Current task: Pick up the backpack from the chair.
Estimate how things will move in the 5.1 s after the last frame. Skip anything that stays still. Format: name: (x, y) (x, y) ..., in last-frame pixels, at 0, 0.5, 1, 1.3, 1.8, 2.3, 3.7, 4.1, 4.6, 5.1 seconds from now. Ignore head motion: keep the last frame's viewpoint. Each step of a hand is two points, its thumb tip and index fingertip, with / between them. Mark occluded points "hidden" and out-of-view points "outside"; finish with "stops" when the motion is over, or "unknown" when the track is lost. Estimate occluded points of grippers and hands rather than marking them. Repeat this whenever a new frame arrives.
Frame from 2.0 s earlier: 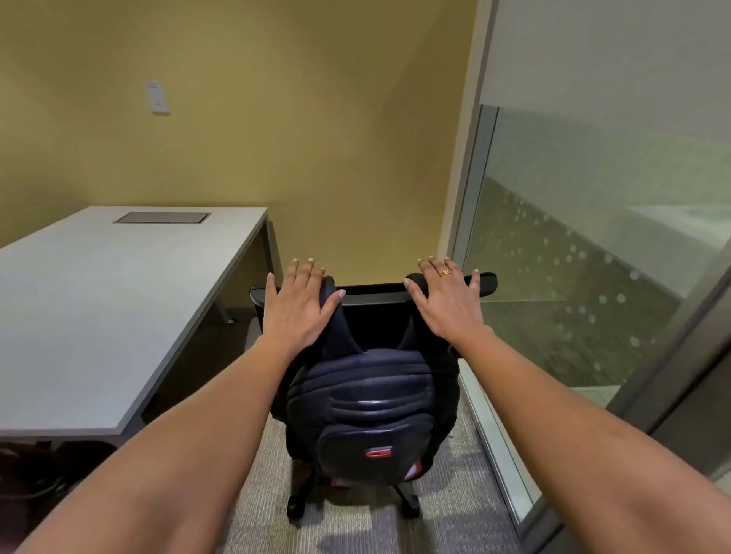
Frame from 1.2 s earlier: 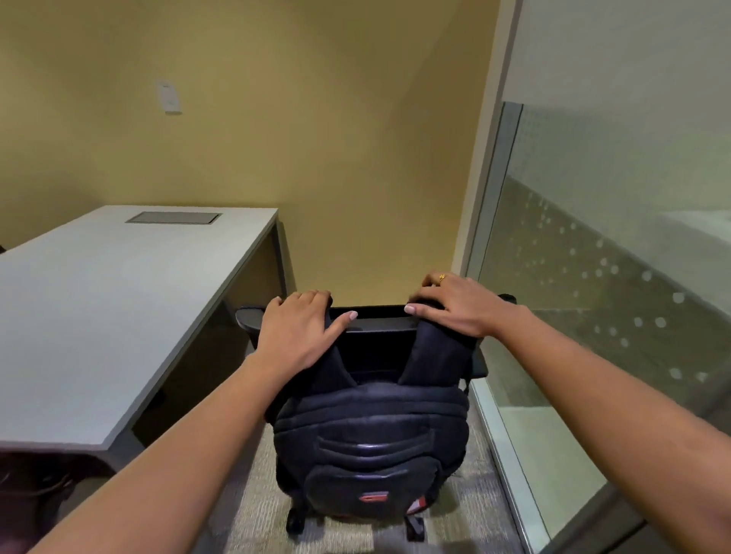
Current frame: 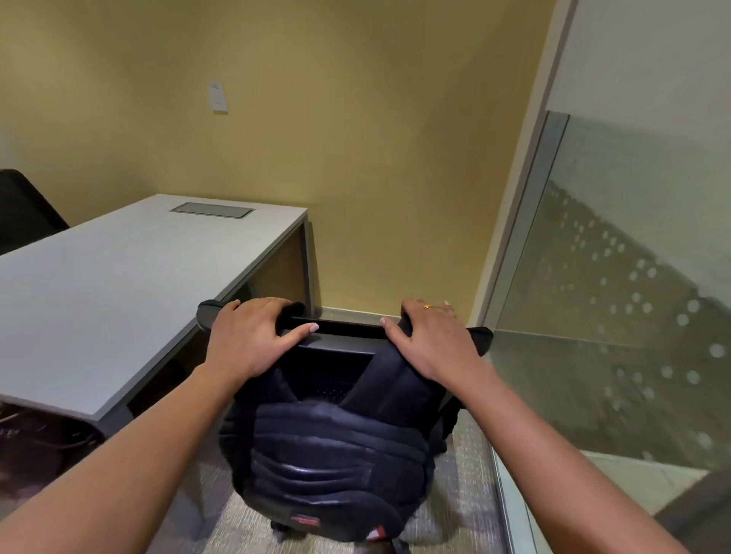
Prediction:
black backpack with red logo: (331, 451) (311, 441) (305, 434) (294, 428) (293, 419) (294, 427) (286, 425) (284, 445) (272, 447) (213, 473)
black wheeled office chair: (329, 371) (307, 366) (284, 364) (279, 344) (274, 335) (275, 341) (287, 343) (293, 355) (294, 352) (299, 356)
left hand: (317, 321)/(294, 304) (289, 309)/(280, 296) (265, 293)/(265, 290) (247, 288)/(242, 281) (250, 289)/(232, 276) (243, 287)/(227, 274) (252, 285)/(231, 277) (260, 288)/(235, 284) (261, 290)/(233, 289) (257, 300)/(239, 296)
right hand: (385, 319)/(408, 326) (370, 312)/(380, 327) (361, 306)/(395, 328) (336, 308)/(350, 323) (317, 327)/(346, 332) (329, 335)/(375, 334) (379, 346)/(363, 319) (377, 377)/(363, 334) (385, 381)/(362, 333) (344, 405)/(324, 354)

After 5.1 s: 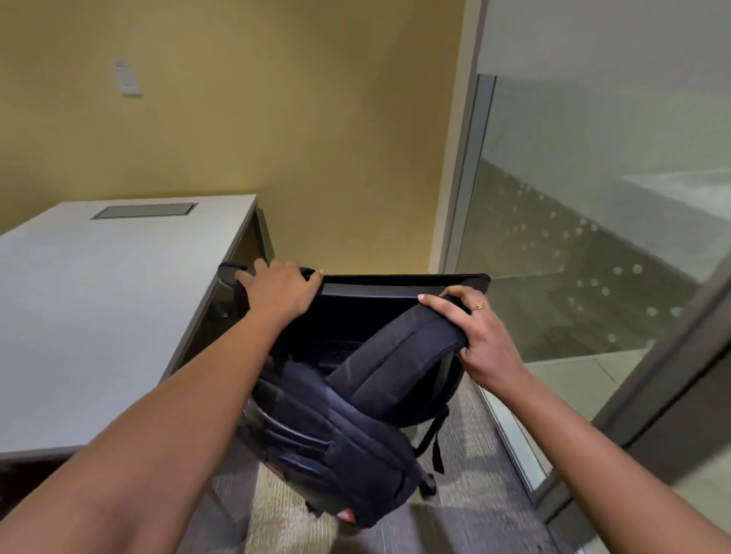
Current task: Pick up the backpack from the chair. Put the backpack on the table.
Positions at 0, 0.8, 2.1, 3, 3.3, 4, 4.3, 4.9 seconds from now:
black backpack with red logo: (337, 428) (312, 410) (362, 480) (520, 487) (578, 469) (583, 375) (539, 331) (539, 295)
black wheeled office chair: (345, 322) (327, 314) (364, 321) stops
left hand: (319, 270)/(288, 273) (240, 264)/(250, 256) (347, 388)/(340, 364) (575, 347)/(534, 337) (627, 326)/(581, 321) (608, 242)/(570, 246) (568, 217)/(534, 225) (555, 188)/(523, 199)
right hand: (445, 334)/(421, 295) (406, 300)/(387, 268) (490, 276)/(461, 243) (612, 364)/(608, 333) (638, 355)/(637, 317) (608, 260)/(622, 244) (565, 238)/(586, 221) (552, 207)/(566, 193)

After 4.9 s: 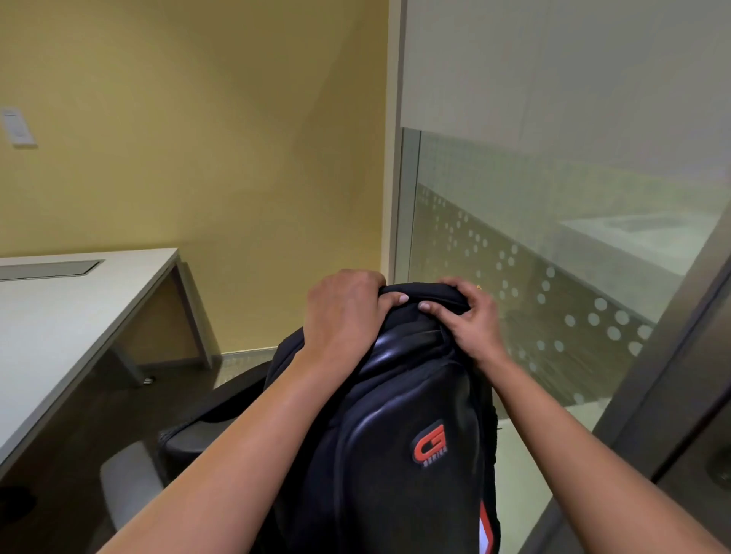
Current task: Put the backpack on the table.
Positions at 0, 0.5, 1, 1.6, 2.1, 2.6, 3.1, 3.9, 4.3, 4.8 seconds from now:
black backpack with red logo: (394, 432) (440, 351) (427, 319) (394, 283) (385, 253) (374, 215) (354, 208) (317, 192) (302, 188) (265, 193)
left hand: (407, 284)/(378, 293) (436, 236)/(414, 249) (413, 221)/(390, 232) (385, 200)/(367, 205) (372, 185)/(358, 191) (367, 157)/(355, 165) (350, 152)/(339, 156) (302, 155)/(296, 152) (275, 160)/(267, 159) (228, 161)/(225, 162)
right hand: (416, 302)/(431, 285) (443, 249)/(455, 237) (416, 234)/(427, 223) (389, 212)/(395, 200) (374, 199)/(377, 187) (369, 169)/(371, 159) (352, 164)/(354, 157) (315, 155)/(315, 154) (292, 150)/(293, 149) (251, 150)/(251, 152)

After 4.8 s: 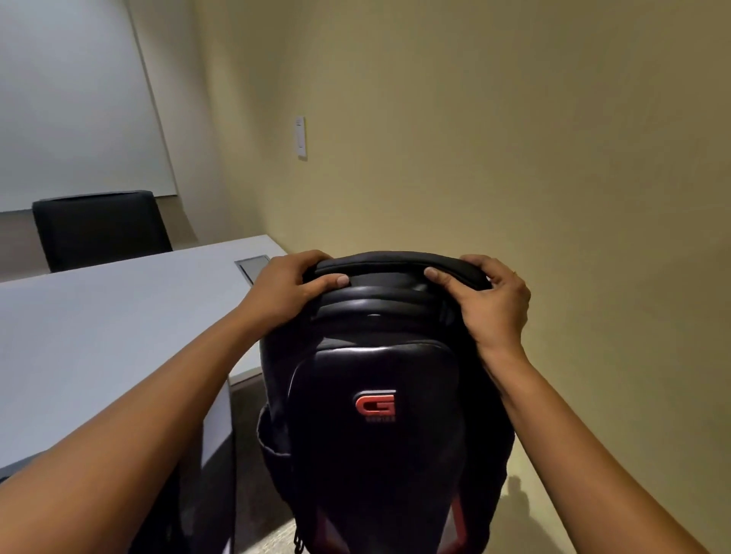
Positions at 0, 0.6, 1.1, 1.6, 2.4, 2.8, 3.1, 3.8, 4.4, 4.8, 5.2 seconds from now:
black backpack with red logo: (386, 409) (335, 313) (305, 246) (277, 227) (257, 225) (282, 227) (293, 229) (295, 234) (303, 229) (299, 233) (296, 235)
left hand: (345, 274)/(341, 272) (289, 184)/(279, 196) (274, 112)/(253, 135) (260, 102)/(242, 122) (241, 135)/(236, 132) (276, 151)/(270, 142) (300, 152)/(296, 146) (296, 152)/(286, 151) (308, 152)/(299, 146) (312, 160)/(306, 150) (309, 162)/(305, 154)
right hand: (428, 264)/(450, 262) (352, 175)/(368, 179) (331, 118)/(342, 113) (289, 132)/(278, 112) (271, 147)/(259, 132) (297, 159)/(287, 147) (314, 169)/(316, 162) (296, 175)/(304, 162) (310, 191)/(324, 175) (303, 199)/(320, 190) (298, 202)/(317, 192)

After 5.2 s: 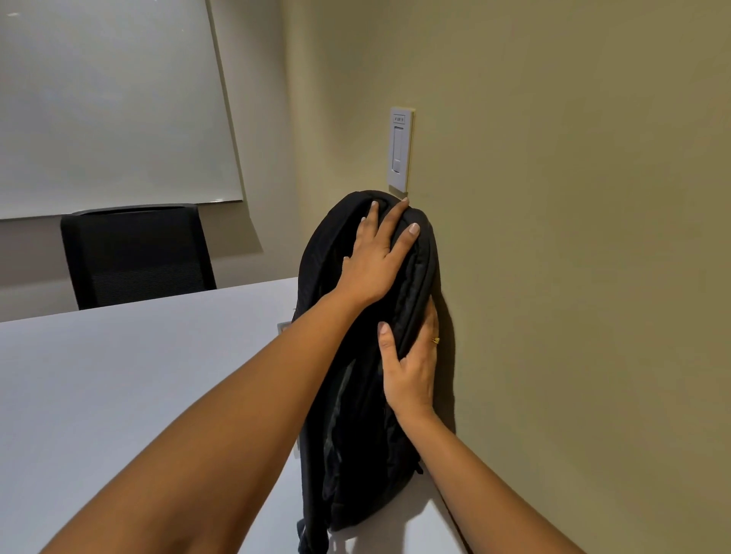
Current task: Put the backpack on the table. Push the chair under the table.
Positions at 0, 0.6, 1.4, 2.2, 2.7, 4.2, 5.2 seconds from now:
left hand: (414, 224)/(406, 197) (382, 260)/(379, 229) (294, 336)/(278, 294) unknown
right hand: (378, 320)/(425, 291) (388, 322)/(412, 260) (307, 358)/(329, 296) unknown

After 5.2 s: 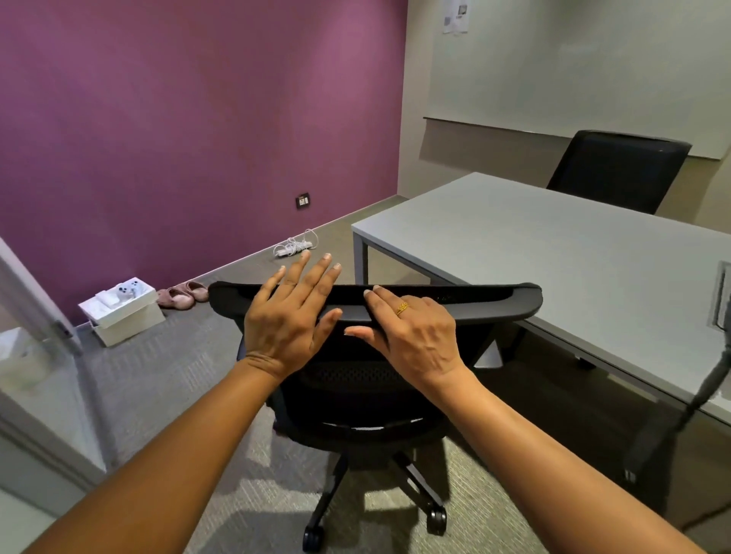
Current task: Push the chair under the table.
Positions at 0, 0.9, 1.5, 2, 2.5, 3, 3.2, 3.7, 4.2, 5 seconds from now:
black wheeled office chair: (365, 388) (294, 329) (269, 317) (275, 324) (322, 329) (385, 338) (405, 336) (450, 325) (476, 314) (501, 304)
left hand: (343, 295)/(335, 261) (273, 243)/(290, 231) (253, 245)/(277, 229) (255, 256)/(284, 240) (318, 251)/(343, 239) (401, 262)/(412, 253) (424, 261)/(435, 250) (474, 250)/(485, 227) (496, 237)/(506, 217) (523, 228)/(534, 205)
right hand: (348, 320)/(374, 291) (287, 257)/(321, 252) (269, 253)/(294, 281) (276, 263)/(300, 296) (352, 267)/(363, 282) (440, 273)/(467, 251) (468, 271)/(492, 250) (516, 258)/(536, 242) (538, 243)/(558, 232) (563, 236)/(581, 226)

